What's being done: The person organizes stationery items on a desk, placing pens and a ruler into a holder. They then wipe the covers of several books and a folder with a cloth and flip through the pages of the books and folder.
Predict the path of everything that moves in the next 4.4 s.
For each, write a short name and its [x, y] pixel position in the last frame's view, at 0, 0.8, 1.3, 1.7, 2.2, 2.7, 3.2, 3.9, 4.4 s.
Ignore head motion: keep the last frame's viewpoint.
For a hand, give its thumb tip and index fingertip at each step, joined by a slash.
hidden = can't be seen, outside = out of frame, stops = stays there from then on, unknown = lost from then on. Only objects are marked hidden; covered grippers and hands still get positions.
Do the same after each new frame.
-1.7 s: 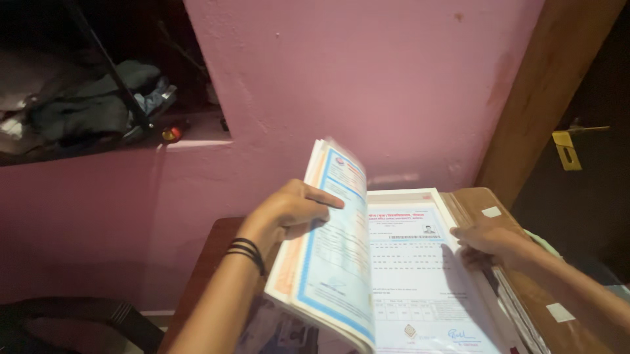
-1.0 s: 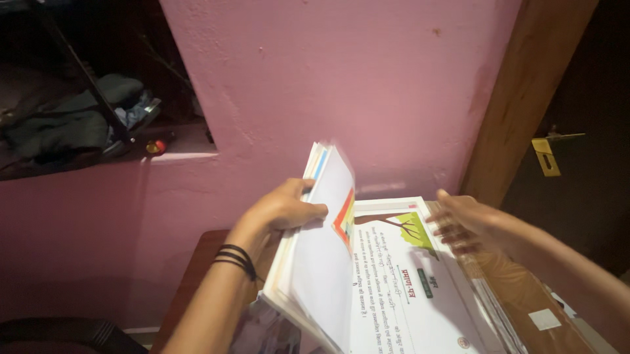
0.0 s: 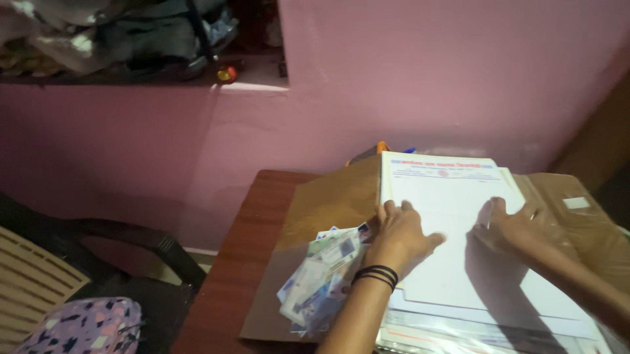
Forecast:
brown document folder: [453, 261] [435, 256] [440, 251] [494, 260] [488, 258] [486, 256] [493, 257] [472, 230] [282, 268]
left hand: [441, 237]/[400, 204] [274, 245]/[257, 255] [323, 117]/[306, 156] [534, 242]/[506, 214] [506, 274]/[506, 232] [487, 270]/[459, 210] [468, 268]/[416, 199] [409, 198]/[369, 192] [230, 220]/[212, 245]
right hand: [488, 239]/[479, 195] [434, 252]/[399, 204] [429, 219]/[414, 194] [573, 200]/[562, 218] [568, 213]/[579, 223] [505, 221]/[502, 194] [505, 253]/[514, 221] [515, 167]/[522, 197] [340, 201]/[346, 212]

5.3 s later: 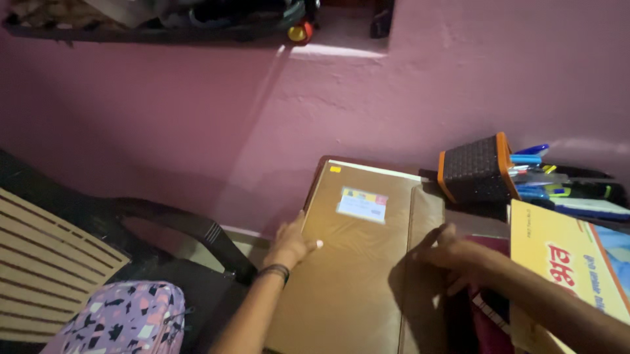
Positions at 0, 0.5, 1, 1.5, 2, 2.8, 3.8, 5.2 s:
brown document folder: [354, 265] [363, 249] [366, 244] [363, 255] [397, 260] stops
yellow measurement book: [581, 275] [581, 275] [581, 275] [581, 275] [581, 275] outside outside outside
left hand: [320, 245]/[299, 210] [323, 229]/[312, 209] [324, 213]/[316, 202] [380, 207]/[356, 178] [518, 262]/[492, 216] [591, 235]/[557, 203] outside outside
right hand: [418, 255]/[444, 239] [413, 244]/[435, 214] [415, 259]/[439, 203] [438, 231]/[436, 203] [551, 254]/[571, 205] outside outside outside

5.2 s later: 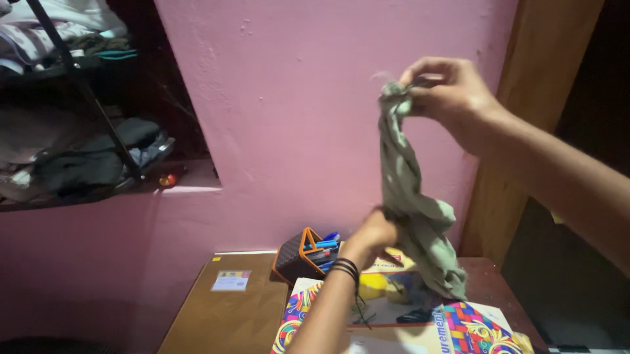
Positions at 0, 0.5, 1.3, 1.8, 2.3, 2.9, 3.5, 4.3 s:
yellow measurement book: [394, 307] [394, 307] [398, 323] [396, 349] [395, 350] [414, 221] [425, 335] [401, 343]
green cloth: [418, 202] [398, 205] [398, 300] [433, 292] [405, 318] [484, 263] [435, 343] [477, 301]
left hand: [407, 224]/[407, 210] [384, 176]/[385, 139] [362, 291]/[344, 278] [349, 315]/[358, 288] [353, 310]/[355, 286] [403, 203]/[408, 195] [362, 344]/[346, 291] [362, 320]/[350, 306]
right hand: [408, 92]/[403, 89] [428, 158]/[397, 194] [399, 324]/[402, 298] [416, 333]/[390, 299] outside/[378, 345] [473, 214]/[460, 222] outside/[370, 343] [458, 325]/[451, 285]

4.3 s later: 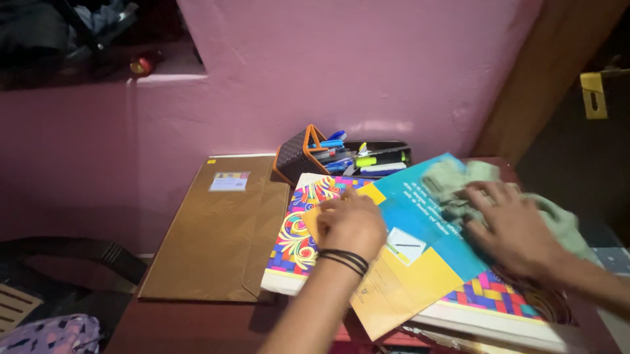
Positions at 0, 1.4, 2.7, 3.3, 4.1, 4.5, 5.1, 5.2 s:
yellow measurement book: [413, 241] [427, 223] [411, 148] [403, 159] [397, 187] [424, 185] [435, 187] [435, 183]
green cloth: [492, 202] [549, 208] [515, 247] stops
left hand: [367, 223]/[353, 210] [472, 259]/[456, 208] [334, 116]/[303, 105] [438, 112]/[409, 136] [350, 142]/[345, 136] [378, 137]/[380, 141] [460, 147]/[408, 143] [460, 146]/[404, 138]
right hand: [466, 225]/[463, 187] [520, 166]/[524, 165] [439, 54]/[423, 95] [403, 86]/[391, 130] [487, 124]/[487, 132] [472, 131]/[462, 152] [445, 120]/[431, 134] [439, 119]/[422, 128]

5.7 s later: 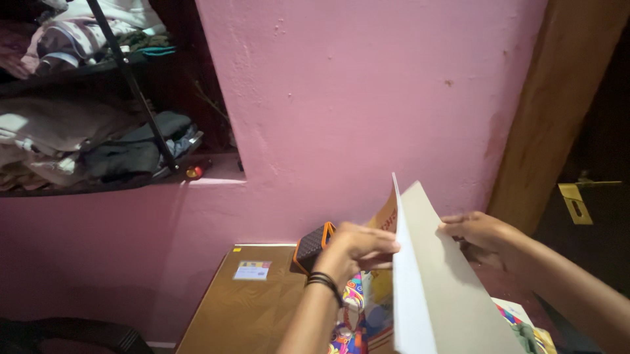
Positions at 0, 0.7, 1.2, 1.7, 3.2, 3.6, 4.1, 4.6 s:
yellow measurement book: [418, 285] [401, 292] [405, 298] [410, 261] [242, 299] stops
green cloth: [498, 349] [498, 349] [498, 349] [498, 349] outside outside [483, 308] [491, 301]
multicolored patterned hardcover register: [349, 320] [349, 320] [349, 320] [349, 320] [395, 333] [375, 308] [398, 273] [397, 272]
left hand: [392, 244]/[392, 238] [341, 249]/[347, 239] [351, 243]/[356, 239] [381, 249]/[361, 232] [351, 324]/[344, 309] [336, 292]/[327, 284] [343, 225]/[339, 212] [328, 178]/[331, 192]
right hand: [441, 230]/[432, 229] [478, 243]/[472, 256] [466, 238]/[458, 259] [430, 212]/[417, 206] outside/[440, 296] [432, 321]/[412, 292] [445, 237]/[458, 228] [459, 213]/[462, 233]

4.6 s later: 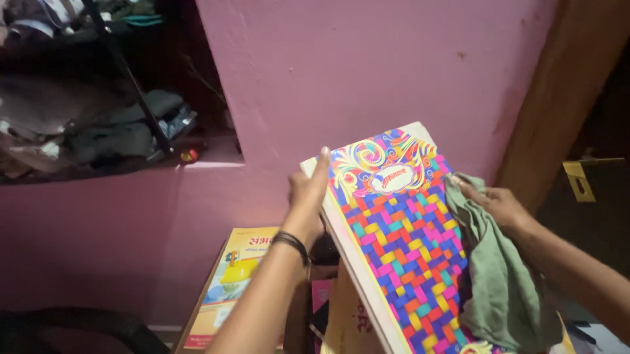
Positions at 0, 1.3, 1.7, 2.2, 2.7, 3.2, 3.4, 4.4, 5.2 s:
green cloth: [497, 275] [412, 314] [505, 294] [505, 220] [460, 202] [400, 310] [406, 304] [498, 294] hidden
multicolored patterned hardcover register: [408, 251] [425, 305] [423, 309] [441, 275] [483, 244] [408, 311] [409, 315] [399, 270] [488, 274]
left hand: [328, 154]/[331, 169] [354, 265]/[361, 260] [357, 264]/[356, 257] [353, 239]/[362, 232] [475, 209]/[463, 174] [352, 287]/[359, 268] [346, 291]/[357, 271] [376, 201]/[376, 209] [459, 223]/[408, 202]
right hand: [462, 187]/[464, 207] outside/[378, 323] [461, 264]/[467, 253] [450, 198]/[450, 195] [403, 148]/[415, 111] [378, 330]/[369, 282] [420, 329]/[400, 304] [446, 241]/[470, 245] [453, 189]/[445, 204]

